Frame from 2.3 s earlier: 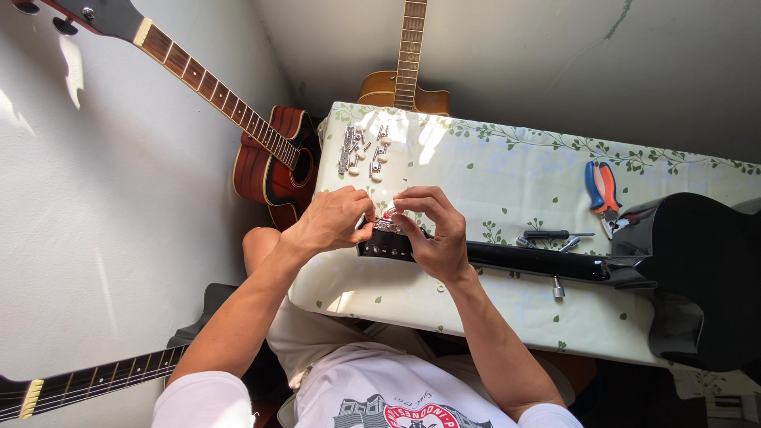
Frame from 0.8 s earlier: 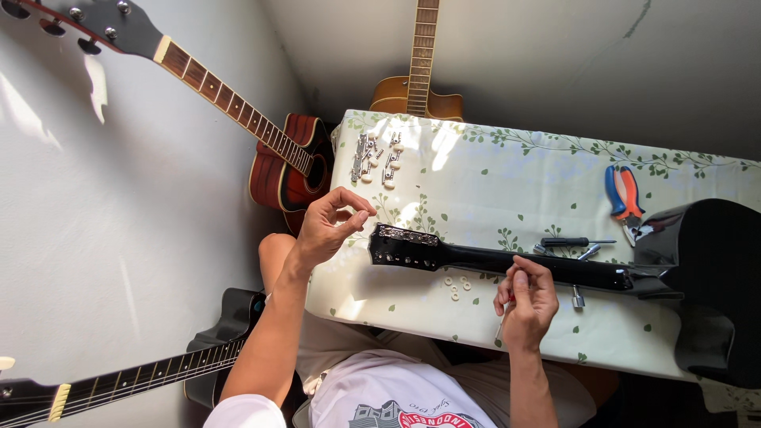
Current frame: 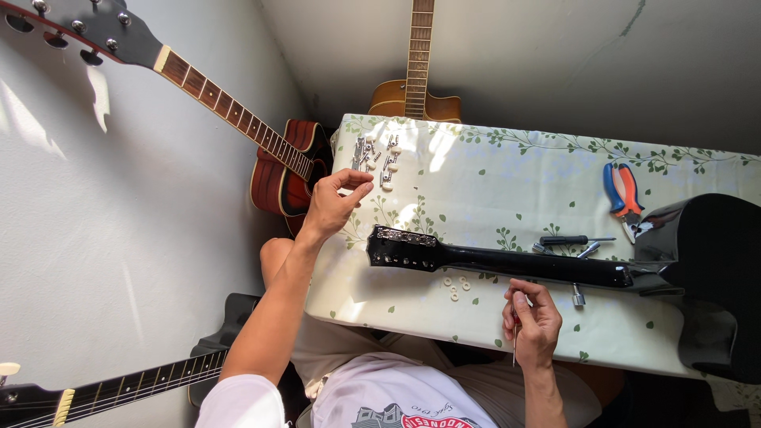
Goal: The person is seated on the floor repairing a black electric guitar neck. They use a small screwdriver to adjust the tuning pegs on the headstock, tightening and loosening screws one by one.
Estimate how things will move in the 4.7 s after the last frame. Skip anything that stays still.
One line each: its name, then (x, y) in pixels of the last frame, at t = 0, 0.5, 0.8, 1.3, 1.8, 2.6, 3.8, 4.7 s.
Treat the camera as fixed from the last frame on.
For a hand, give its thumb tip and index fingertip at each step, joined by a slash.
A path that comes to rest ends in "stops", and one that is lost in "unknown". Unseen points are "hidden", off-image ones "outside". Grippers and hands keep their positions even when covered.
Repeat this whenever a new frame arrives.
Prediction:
small thin metal screwdriver: (515, 341) (516, 344) (515, 344) (516, 345) (516, 342) (518, 281) (410, 226) (404, 225)
left hand: (372, 184)/(374, 180) (376, 166)/(377, 161) (377, 163)/(380, 154) (378, 168)/(381, 154) (381, 166)/(383, 150) (381, 236)/(371, 215) (398, 239)/(394, 229) (398, 241)/(394, 230)
right hand: (517, 296)/(512, 286) (518, 296)/(511, 288) (518, 296)/(511, 287) (518, 297)/(511, 289) (519, 294)/(512, 285) (534, 269)/(512, 281) (434, 192)/(409, 203) (411, 216)/(416, 209)

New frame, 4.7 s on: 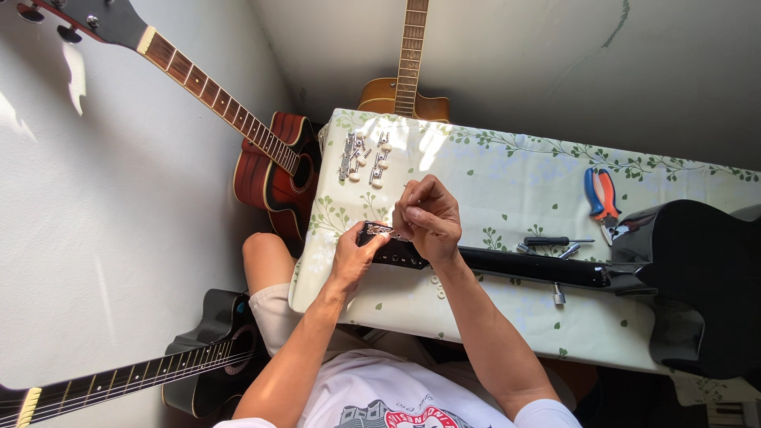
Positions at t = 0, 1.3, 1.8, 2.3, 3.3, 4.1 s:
left hand: (391, 236)/(387, 225) (393, 233)/(387, 232) (382, 234)/(376, 236) (383, 230)/(376, 233) (393, 231)/(386, 232) (387, 231)/(382, 233)
right hand: (409, 210)/(415, 203) (402, 220)/(414, 221) (396, 225)/(405, 225) (399, 217)/(408, 220) (402, 221)/(408, 219) (403, 222)/(407, 213)

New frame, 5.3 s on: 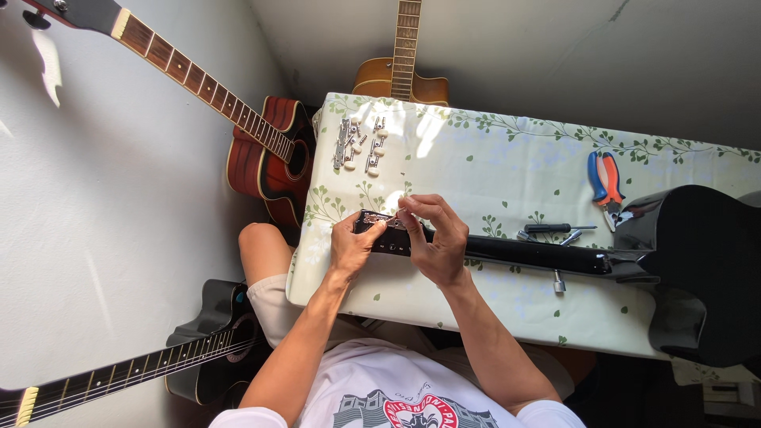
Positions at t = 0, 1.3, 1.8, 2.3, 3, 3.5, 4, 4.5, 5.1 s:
left hand: (378, 224)/(372, 225) (388, 222)/(381, 222) (383, 221)/(377, 222) (387, 224)/(380, 225) (387, 223)/(381, 224) (382, 228)/(369, 199) (384, 229)/(387, 223) stops

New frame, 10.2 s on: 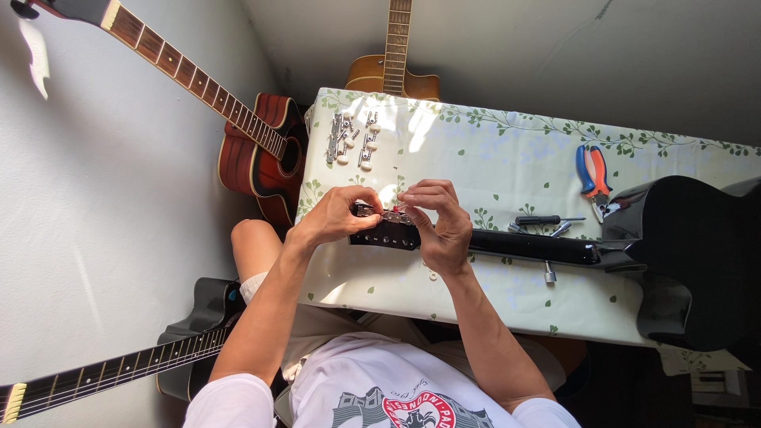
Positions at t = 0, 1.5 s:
small thin metal screwdriver: (397, 207) (483, 309)
right hand: (404, 204)/(402, 199) (492, 267)/(490, 254)

